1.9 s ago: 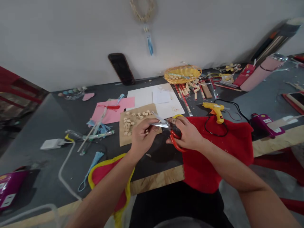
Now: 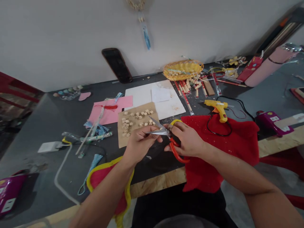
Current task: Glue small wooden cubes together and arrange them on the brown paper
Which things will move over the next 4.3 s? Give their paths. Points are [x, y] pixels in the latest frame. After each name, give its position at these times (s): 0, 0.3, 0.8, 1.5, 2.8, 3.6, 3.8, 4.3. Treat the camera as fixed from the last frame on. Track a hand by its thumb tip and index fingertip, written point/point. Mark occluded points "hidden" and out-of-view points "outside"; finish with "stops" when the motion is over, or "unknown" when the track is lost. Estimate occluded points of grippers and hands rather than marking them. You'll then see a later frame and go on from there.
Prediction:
left hand: [161, 132]/[161, 139] [161, 131]/[162, 131] [162, 133]/[162, 135] stops

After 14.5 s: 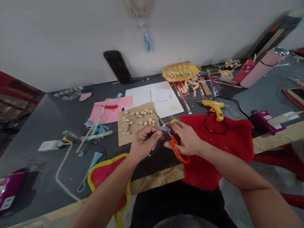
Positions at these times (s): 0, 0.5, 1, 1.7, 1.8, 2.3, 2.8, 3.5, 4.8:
scissors with red and yellow handles: [170, 132] [170, 130] [177, 119] [167, 130] [168, 130] [168, 130] [169, 132] [168, 130] [170, 132]
left hand: [161, 132]/[161, 136] [157, 127]/[156, 132] [149, 121]/[150, 120] [158, 128]/[158, 127] [158, 128]/[159, 127] [159, 129]/[160, 128] [159, 129]/[160, 130] [156, 128]/[159, 127] [158, 128]/[160, 132]
right hand: [163, 147]/[164, 128] [164, 145]/[165, 121] [173, 130]/[170, 115] [162, 144]/[163, 124] [163, 143]/[163, 124] [162, 145]/[161, 125] [163, 145]/[163, 127] [163, 141]/[168, 123] [163, 142]/[169, 129]

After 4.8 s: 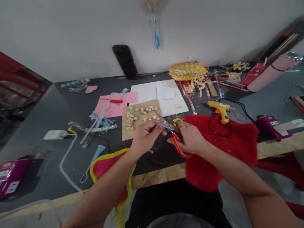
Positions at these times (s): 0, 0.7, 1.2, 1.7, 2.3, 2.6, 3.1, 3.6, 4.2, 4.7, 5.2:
scissors with red and yellow handles: [174, 130] [173, 129] [173, 131] [173, 131] [174, 128] [174, 125] [180, 118] [178, 118] [178, 120] [181, 115] [165, 97]
small cut wooden piece: hidden hidden hidden hidden hidden hidden hidden hidden hidden [157, 117] [160, 130]
left hand: [164, 125]/[166, 129] [165, 127]/[164, 128] [166, 126]/[164, 129] [166, 126]/[164, 132] [164, 125]/[164, 124] [161, 125]/[164, 125] [140, 107]/[143, 105] [158, 108]/[161, 106] [166, 114]/[167, 116] [156, 118]/[154, 118] [160, 129]/[161, 129]
right hand: [167, 140]/[174, 127] [166, 142]/[172, 124] [166, 141]/[173, 130] [167, 144]/[176, 135] [168, 138]/[175, 128] [170, 133]/[178, 121] [174, 127]/[182, 119] [174, 126]/[182, 114] [174, 129]/[182, 116] [178, 122]/[186, 112] [166, 105]/[173, 96]

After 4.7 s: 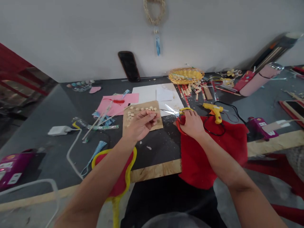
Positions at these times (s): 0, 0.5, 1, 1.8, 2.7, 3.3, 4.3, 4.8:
scissors with red and yellow handles: [178, 115] [165, 98] [152, 92] stops
small cut wooden piece: [156, 114] [158, 126] [158, 125] [161, 128] [160, 127] [161, 127] [163, 129] [163, 129]
left hand: [155, 115]/[154, 115] [158, 125]/[159, 126] [157, 126]/[161, 124] [160, 127]/[160, 124] [160, 126]/[161, 124] [162, 128]/[162, 126] [163, 129]/[163, 127] [164, 130]/[164, 128]
right hand: [175, 122]/[183, 113] [165, 105]/[171, 97] [156, 92]/[158, 86] [222, 107]/[222, 103] [185, 104]/[184, 104] [173, 103]/[170, 104] [220, 122]/[219, 122] [218, 124]/[217, 121]

